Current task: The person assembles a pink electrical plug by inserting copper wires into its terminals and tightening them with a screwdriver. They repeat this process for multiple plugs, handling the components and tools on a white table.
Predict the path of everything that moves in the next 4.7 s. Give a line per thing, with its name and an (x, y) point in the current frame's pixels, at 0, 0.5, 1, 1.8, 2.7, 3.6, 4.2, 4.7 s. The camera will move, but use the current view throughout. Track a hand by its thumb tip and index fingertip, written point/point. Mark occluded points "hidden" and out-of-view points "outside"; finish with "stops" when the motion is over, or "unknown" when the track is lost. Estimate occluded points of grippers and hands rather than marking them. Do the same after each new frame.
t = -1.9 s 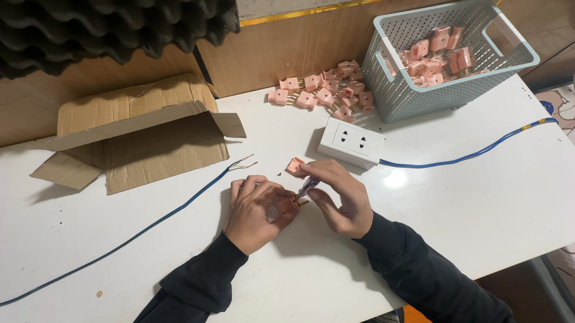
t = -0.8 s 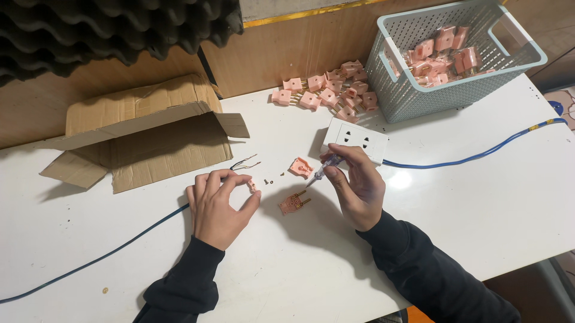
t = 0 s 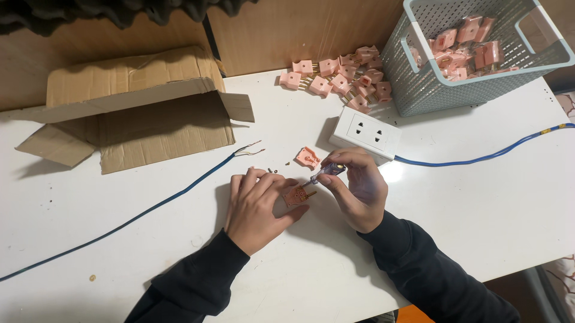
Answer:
clear-handled screwdriver: (320, 177) (314, 177) (315, 178) (328, 157) (337, 154) (344, 139) (320, 150) (318, 151)
left hand: (308, 210)/(296, 184) (302, 204)/(296, 188) (301, 204)/(296, 188) (299, 204)/(293, 184) (268, 188)/(263, 168) (267, 190)/(268, 170) (293, 211)/(291, 187) (290, 205)/(294, 187)
right hand: (322, 174)/(333, 160) (324, 175)/(323, 157) (325, 175)/(322, 153) (323, 173)/(306, 167) (319, 178)/(316, 165) (346, 144)/(348, 138) (337, 162)/(336, 151) (302, 189)/(300, 183)

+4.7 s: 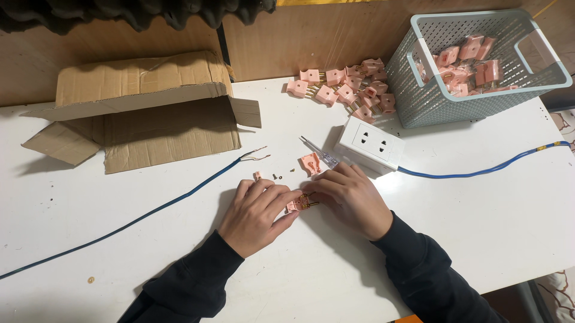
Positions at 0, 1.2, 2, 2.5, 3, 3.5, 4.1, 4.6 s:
dark blue cable with stripped ends: (138, 220) (138, 220) (123, 228) (128, 243) (133, 238) (135, 237) stops
brass plug pin: hidden (294, 196) (300, 189) (307, 184) (301, 190) (298, 193) (296, 196) (301, 195)
left hand: (296, 210)/(301, 192) (291, 202)/(288, 198) (244, 156)/(236, 160) (265, 192)/(265, 197) (272, 198)/(273, 201) (277, 202)/(276, 204) (281, 202)/(281, 204) (290, 199)/(289, 201)

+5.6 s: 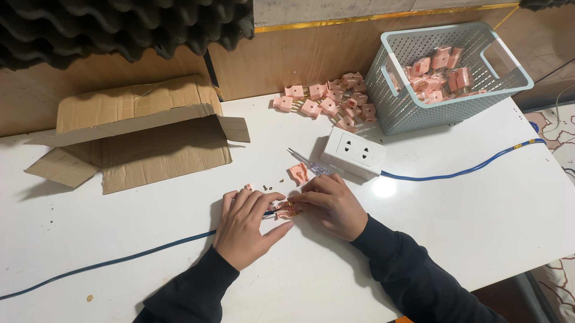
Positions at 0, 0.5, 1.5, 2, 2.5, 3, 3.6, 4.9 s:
small brass screw: hidden hidden hidden hidden hidden (314, 188) (294, 205) (290, 204)
left hand: (292, 222)/(280, 200) (283, 215)/(283, 205) (274, 209)/(274, 211) (286, 217)/(288, 204) (286, 217)/(289, 206) (288, 213)/(285, 202) (289, 206)/(288, 205) (286, 215)/(284, 197)
right hand: (298, 205)/(290, 197) (298, 202)/(295, 199) (301, 203)/(299, 200) (300, 204)/(300, 202) (309, 189)/(308, 184) (318, 191)/(318, 183) (300, 202)/(298, 206) (293, 204)/(295, 201)

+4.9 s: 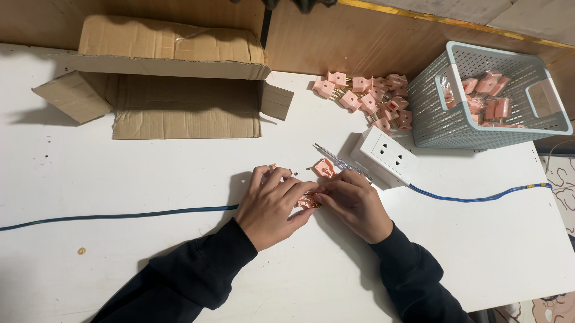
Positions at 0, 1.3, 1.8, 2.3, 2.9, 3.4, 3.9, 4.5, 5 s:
clear-handled screwdriver: (341, 163) (341, 163) (341, 163) (343, 166) (375, 176) (351, 187) (351, 187) (346, 194) (337, 190)
dark blue cable with stripped ends: (146, 214) (146, 215) (153, 214) (156, 215) stops
left hand: (311, 206)/(314, 187) (312, 207)/(314, 184) (312, 206)/(315, 183) (311, 209)/(316, 184) (322, 200)/(314, 185) (322, 201)/(314, 190) (322, 198)/(315, 191) (322, 199)/(313, 194) (324, 212)/(316, 194)
right hand: (318, 196)/(319, 193) (312, 199)/(318, 189) (315, 196)/(320, 192) (353, 178)/(356, 171) (370, 178)/(372, 163) (345, 193)/(353, 178) (345, 192)/(351, 178) (343, 199)/(335, 177) (340, 192)/(338, 179)

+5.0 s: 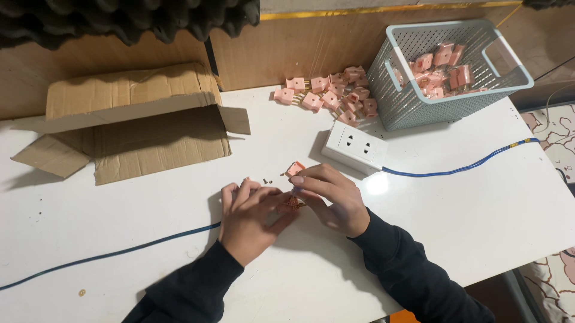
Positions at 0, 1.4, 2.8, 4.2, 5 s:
clear-handled screwdriver: (297, 190) (302, 191) (302, 191) (305, 189) (310, 185)
right hand: (300, 192)/(292, 180) (299, 194)/(300, 181) (304, 191)/(292, 177) (308, 186)/(297, 173) (304, 186)/(303, 166)

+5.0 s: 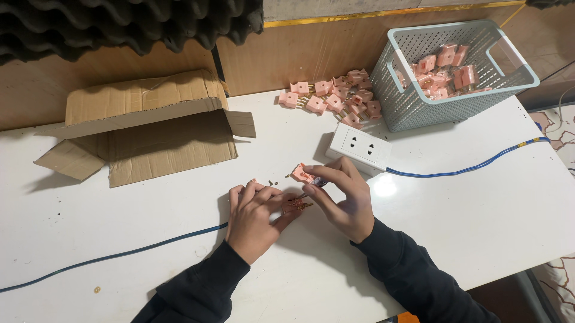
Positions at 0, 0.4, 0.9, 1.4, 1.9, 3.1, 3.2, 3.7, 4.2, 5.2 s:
clear-handled screwdriver: (314, 185) (311, 187) (313, 187) (312, 187) (334, 148) (305, 156) stops
left hand: (300, 213)/(294, 199) (297, 213)/(291, 200) (300, 213)/(295, 196) (298, 214)/(294, 196) (296, 214)/(287, 189) (293, 208)/(289, 207) (294, 209)/(290, 208) (292, 210)/(292, 200) (295, 207)/(289, 205) (288, 200)/(287, 198)
right hand: (308, 186)/(307, 166) (317, 183)/(307, 165) (309, 189)/(305, 170) (318, 186)/(308, 164) (343, 154)/(348, 150) (306, 208)/(312, 201) (304, 206)/(310, 201) (305, 203)/(311, 200) (316, 200)/(317, 199) (316, 206)/(313, 200)

